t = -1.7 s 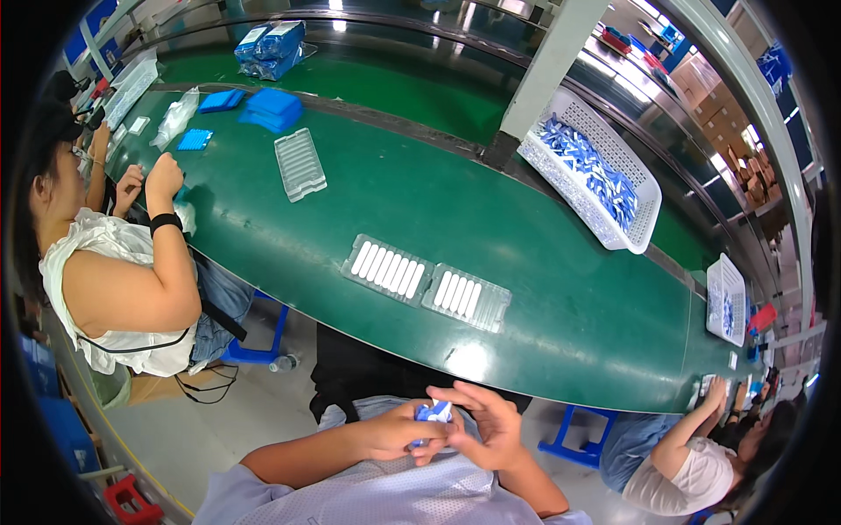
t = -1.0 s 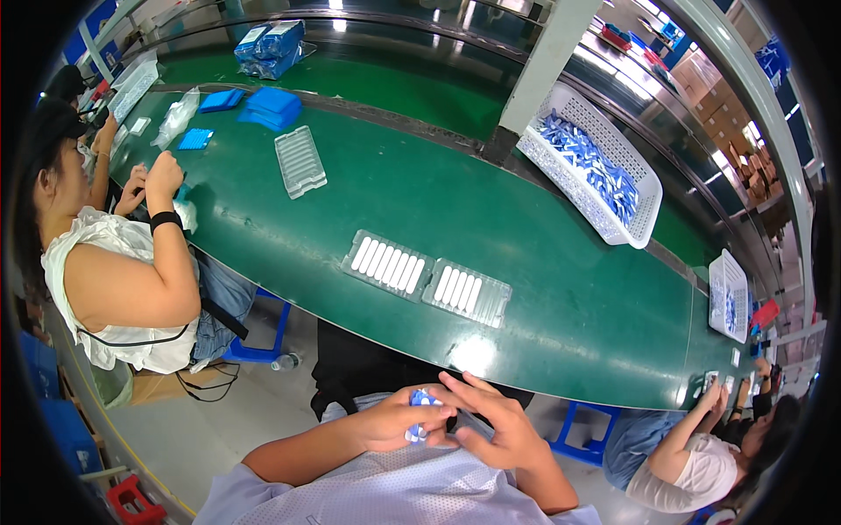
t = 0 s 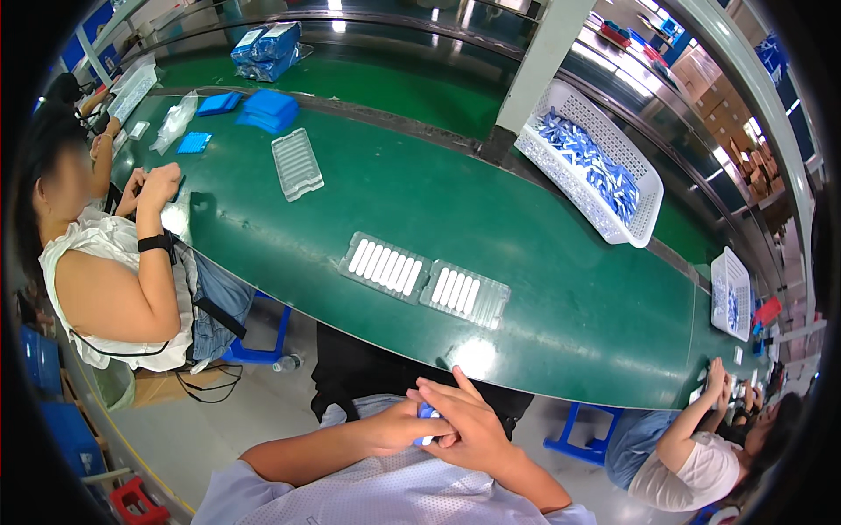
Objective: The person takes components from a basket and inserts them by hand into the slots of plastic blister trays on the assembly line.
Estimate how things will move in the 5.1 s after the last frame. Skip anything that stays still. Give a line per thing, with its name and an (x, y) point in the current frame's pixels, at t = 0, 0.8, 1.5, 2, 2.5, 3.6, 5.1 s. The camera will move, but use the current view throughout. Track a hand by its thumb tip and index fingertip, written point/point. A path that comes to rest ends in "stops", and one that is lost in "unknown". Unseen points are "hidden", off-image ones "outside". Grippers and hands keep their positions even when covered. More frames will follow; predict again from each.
bunch of blue and white components: (426, 417) (425, 403) (419, 396) (423, 385) (425, 365) (418, 336) (425, 345)
left hand: (455, 425)/(457, 427) (439, 394)/(450, 413) (442, 408)/(441, 414) (447, 401)/(451, 397) (449, 374)/(463, 364) (440, 340)/(448, 337) (454, 355)/(458, 336)
right hand: (422, 437)/(422, 386) (442, 417)/(441, 402) (461, 422)/(467, 416) (466, 397)/(470, 392) (475, 351)/(480, 333) (485, 300)/(488, 270) (529, 305)/(525, 302)

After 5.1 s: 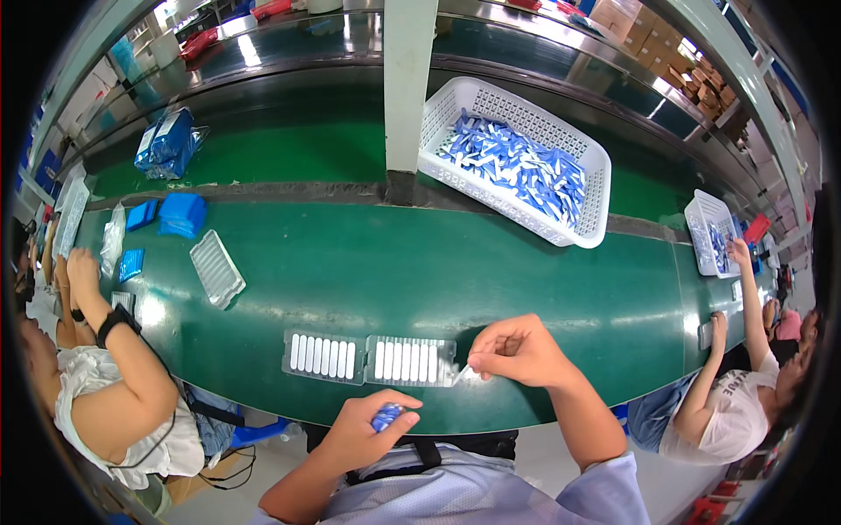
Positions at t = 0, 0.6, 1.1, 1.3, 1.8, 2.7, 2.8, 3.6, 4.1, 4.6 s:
bunch of blue and white components: (385, 417) (364, 428) (321, 424) (366, 439) (369, 467) (367, 388) (360, 390) (390, 388) (391, 392) (399, 389)
clear blister tray with white components: (323, 357) (323, 357) (323, 357) (233, 339) (223, 334) stops
clear blister tray with white components: (411, 361) (411, 361) (383, 362) (304, 347) (289, 346) stops
clear slotted blister tray: (217, 269) (217, 269) (217, 269) (217, 269) (222, 252) (527, 320) (519, 319) (561, 327) stops
single blue and white component: (464, 374) (445, 365) (414, 363) (414, 363) hidden hidden hidden hidden hidden hidden
left hand: (416, 420)/(416, 400) (399, 444)/(401, 434) (353, 433)/(352, 429) (396, 453)/(401, 443) (428, 510)/(428, 503) (389, 394)/(394, 362) (381, 392)/(387, 368) (406, 397)/(414, 376) (413, 399)/(419, 379) (414, 389)/(424, 370)
right hand: (477, 355)/(472, 353) (448, 377)/(444, 330) (421, 390)/(414, 333) (336, 373)/(327, 315) (241, 283)/(242, 221) (552, 346)/(551, 287) (546, 347)/(540, 290) (492, 376)/(488, 349) (475, 345)/(479, 332) (473, 365)/(472, 343)

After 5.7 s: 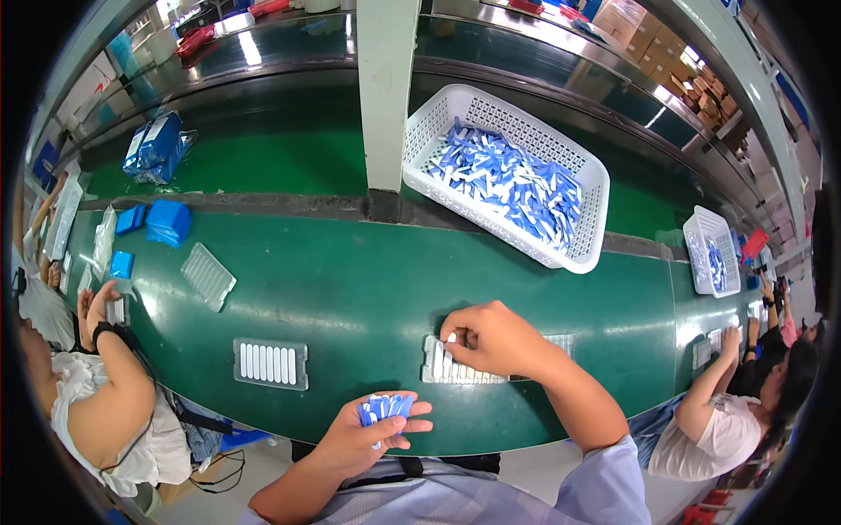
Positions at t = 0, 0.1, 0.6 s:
left hand: (403, 421)/(411, 397) (400, 421)/(408, 397) (421, 429)/(430, 404)
right hand: (454, 350)/(456, 343) (451, 359)/(447, 344) (436, 405)/(436, 396)

